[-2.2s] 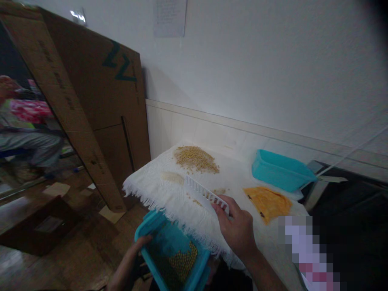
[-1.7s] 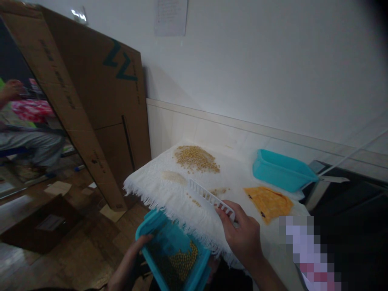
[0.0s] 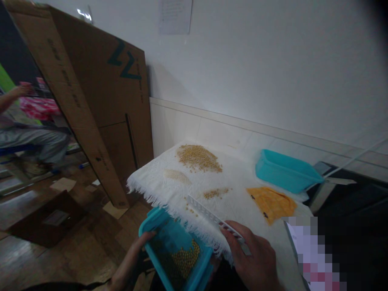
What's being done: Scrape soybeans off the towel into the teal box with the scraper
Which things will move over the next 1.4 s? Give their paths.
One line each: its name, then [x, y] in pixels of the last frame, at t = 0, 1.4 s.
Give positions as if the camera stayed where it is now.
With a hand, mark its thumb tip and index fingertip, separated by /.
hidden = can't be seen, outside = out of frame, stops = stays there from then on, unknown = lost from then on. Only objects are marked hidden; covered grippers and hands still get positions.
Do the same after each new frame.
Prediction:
white slotted plastic scraper: [212, 219] [214, 202]
right hand: [229, 229]/[221, 225] [226, 209]/[225, 205]

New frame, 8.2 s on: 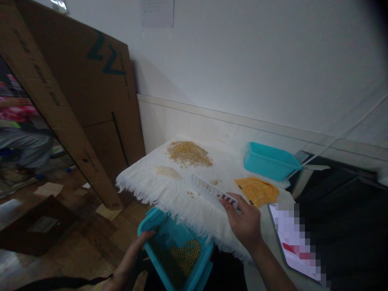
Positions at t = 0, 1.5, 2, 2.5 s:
small batch of loose soybeans: [192, 193] [200, 187] [197, 189] [196, 190]

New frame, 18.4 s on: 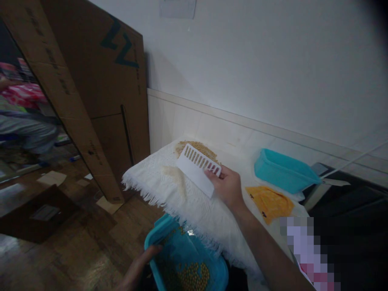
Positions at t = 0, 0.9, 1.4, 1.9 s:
white slotted plastic scraper: [198, 168] [177, 171] [187, 153] [188, 161]
right hand: [204, 171]/[204, 169] [184, 167]/[186, 165] [191, 152]/[193, 153] [194, 165]/[193, 165]

